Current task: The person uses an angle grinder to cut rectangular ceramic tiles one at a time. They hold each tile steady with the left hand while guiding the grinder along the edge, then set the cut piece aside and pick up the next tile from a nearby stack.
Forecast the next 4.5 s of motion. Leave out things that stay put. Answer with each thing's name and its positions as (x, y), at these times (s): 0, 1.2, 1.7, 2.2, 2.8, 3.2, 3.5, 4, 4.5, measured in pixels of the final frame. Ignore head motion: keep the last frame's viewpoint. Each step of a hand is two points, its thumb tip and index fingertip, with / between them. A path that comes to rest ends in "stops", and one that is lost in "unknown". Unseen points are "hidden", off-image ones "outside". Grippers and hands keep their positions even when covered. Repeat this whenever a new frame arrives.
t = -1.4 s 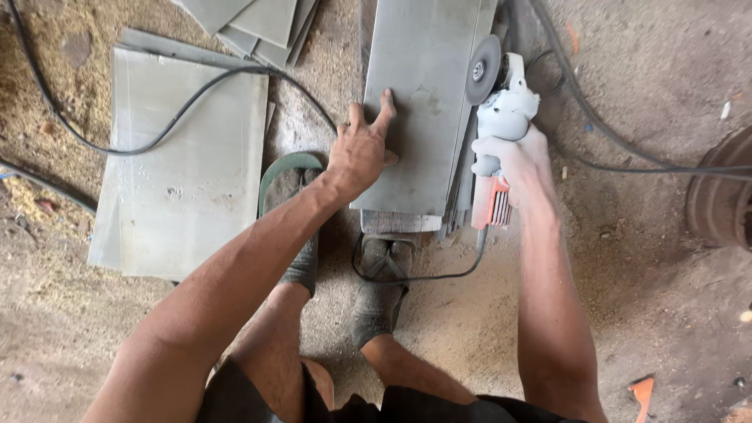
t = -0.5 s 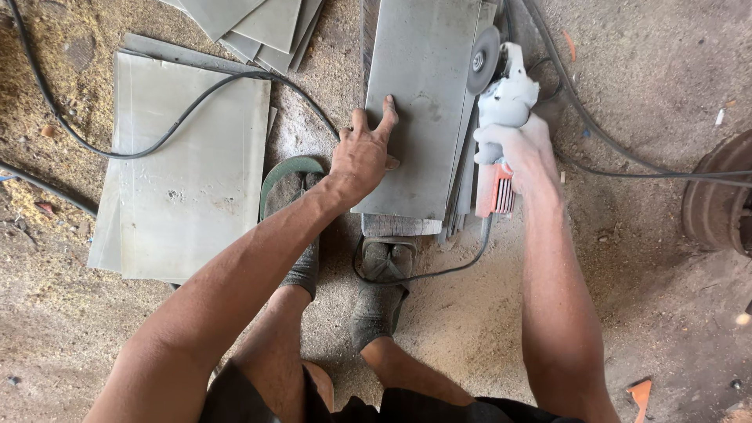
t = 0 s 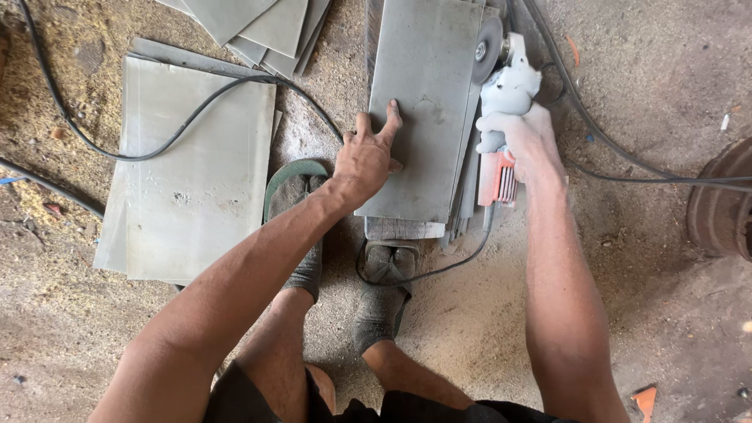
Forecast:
angle grinder: (505, 106) (509, 156) (504, 200) (495, 206) (497, 221) (501, 241) (495, 259) (489, 266) (486, 263)
grey rectangular tile: (421, 110) (377, 99) outside stops
grey rectangular tile with dark specks: (196, 174) (196, 174) (196, 174) (195, 171) (80, 274) (405, 97) (416, 105) (420, 120) (418, 124)
left hand: (397, 169)/(398, 104) (325, 108)/(324, 96) (135, 92)/(109, 78) (170, 180)/(125, 184) (79, 176)/(78, 154) (356, 96)/(343, 79) (381, 137)/(352, 69) (393, 144)/(381, 70) (393, 144)/(381, 70)
right hand: (487, 122)/(490, 111) (497, 162)/(495, 150) (494, 207)/(486, 203) (486, 214)/(479, 208) (488, 229)/(483, 221) (486, 251)/(487, 240) (476, 271)/(481, 256) (469, 280)/(480, 260) (469, 278)/(479, 257)

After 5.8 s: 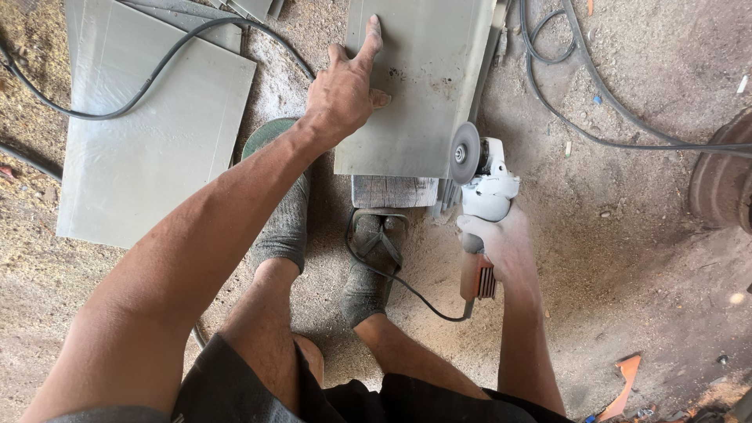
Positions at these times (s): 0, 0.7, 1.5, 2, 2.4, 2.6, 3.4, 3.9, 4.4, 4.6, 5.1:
angle grinder: (485, 207) (488, 185) (492, 156) (496, 136) (499, 118) (501, 112) (507, 77) (512, 50) (517, 25) (520, 10) outside
grey rectangular tile with dark specks: (414, 78) (413, 77) (414, 74) (415, 74) (415, 75) (416, 75) (416, 64) (418, 61) (416, 57) stops
right hand: (465, 221)/(472, 204) (467, 201)/(473, 186) (471, 174)/(479, 158) (474, 155)/(482, 137) (478, 136)/(485, 120) (479, 130)/(487, 113) (485, 98)/(490, 82) (488, 74)/(493, 63) (494, 49)/(495, 43) (495, 36)/(496, 30) (498, 9)/(499, 5)

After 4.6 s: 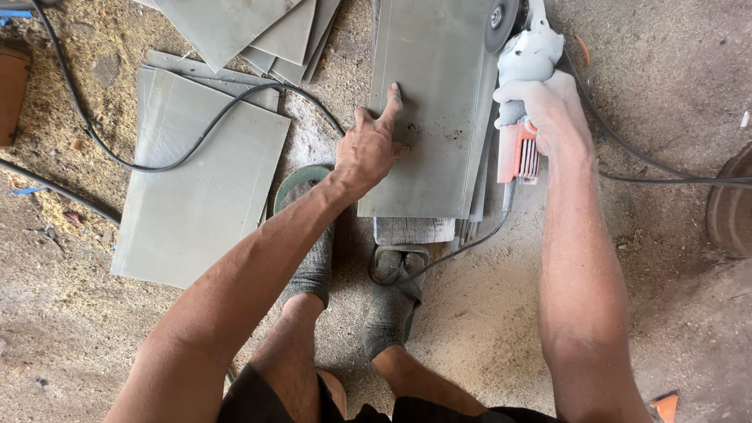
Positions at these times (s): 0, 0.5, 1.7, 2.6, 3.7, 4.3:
angle grinder: (523, 71) (527, 50) (506, 215) (496, 260) (499, 213) (506, 179)
right hand: (502, 93)/(503, 87) (504, 70)/(504, 66) (486, 232)/(492, 215) (479, 277)/(488, 263) (481, 228)/(487, 212) (485, 196)/(492, 178)

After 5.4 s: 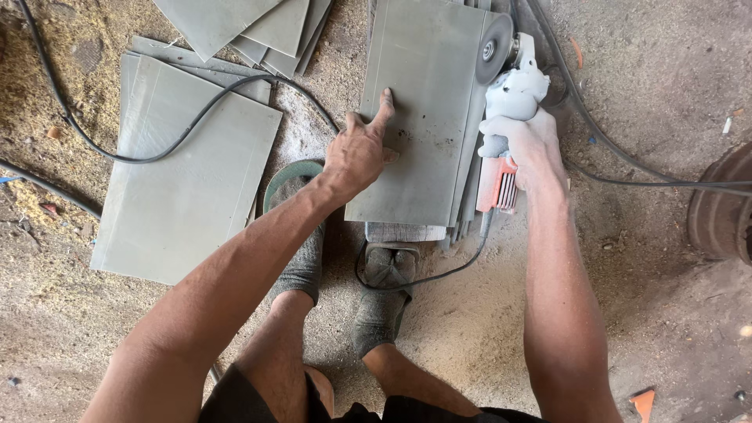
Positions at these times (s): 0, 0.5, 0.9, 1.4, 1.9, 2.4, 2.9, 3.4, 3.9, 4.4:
angle grinder: (506, 108) (507, 99) (508, 84) (544, 195) (513, 233) (492, 264) (488, 268) (485, 269) (483, 266) (484, 259)
grey rectangular tile with dark specks: (421, 115) (420, 115) (412, 119) (373, 110) (371, 104) (424, 105) (425, 114) stops
left hand: (396, 157)/(389, 90) (394, 158)/(388, 92) (379, 161)/(376, 96) (373, 31)/(388, 30) (351, 143)/(303, 76) (397, 149)/(394, 70) (401, 160)/(406, 90) (406, 179)/(418, 103) stops
right hand: (488, 126)/(492, 113) (487, 117)/(490, 105) (489, 101)/(492, 93) (532, 198)/(529, 190) (504, 240)/(507, 227) (474, 277)/(483, 258) (470, 281)/(481, 260) (466, 281)/(478, 261) (464, 278)/(477, 259) (465, 271)/(477, 252)

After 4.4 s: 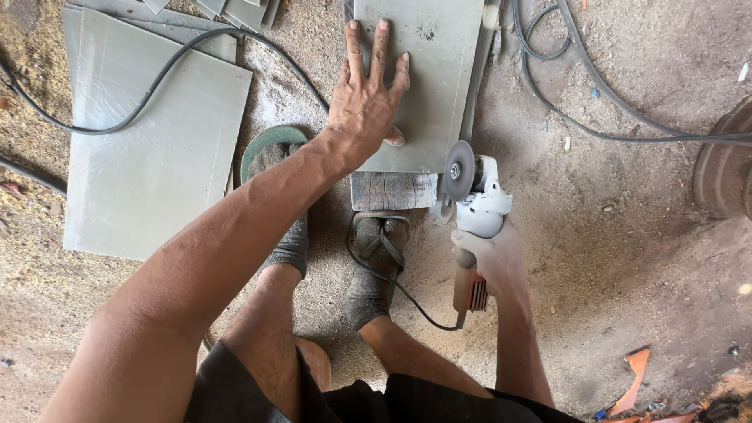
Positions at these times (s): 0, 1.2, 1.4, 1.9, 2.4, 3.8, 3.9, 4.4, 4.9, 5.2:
angle grinder: (478, 223) (483, 193) (484, 187) (490, 167) (492, 150) (503, 87) (503, 80) (509, 56) (512, 28) (516, 10)
right hand: (458, 236)/(471, 217) (462, 207)/(471, 191) (463, 201)/(471, 186) (468, 183)/(473, 170) (469, 167)/(474, 151) (480, 107)/(485, 88) (481, 102)/(486, 84) (487, 76)/(490, 62) (491, 48)/(491, 40) (493, 29)/(496, 24)

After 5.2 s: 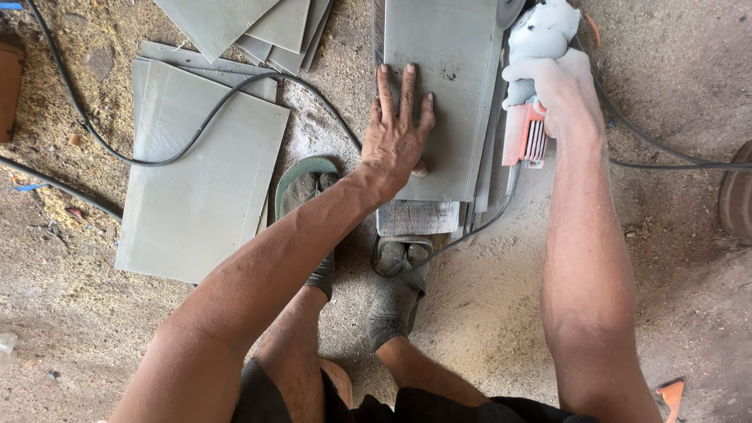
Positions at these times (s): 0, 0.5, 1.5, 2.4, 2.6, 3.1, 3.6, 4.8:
angle grinder: (533, 54) (536, 35) (521, 131) (494, 253) (495, 243) (503, 208) (508, 181) (522, 107)
right hand: (512, 71)/(515, 66) (518, 44)/(519, 39) (501, 150)/(506, 133) (475, 265)/(483, 248) (476, 257)/(482, 241) (484, 222)/(488, 207) (490, 197)/(493, 183) (501, 127)/(506, 112)

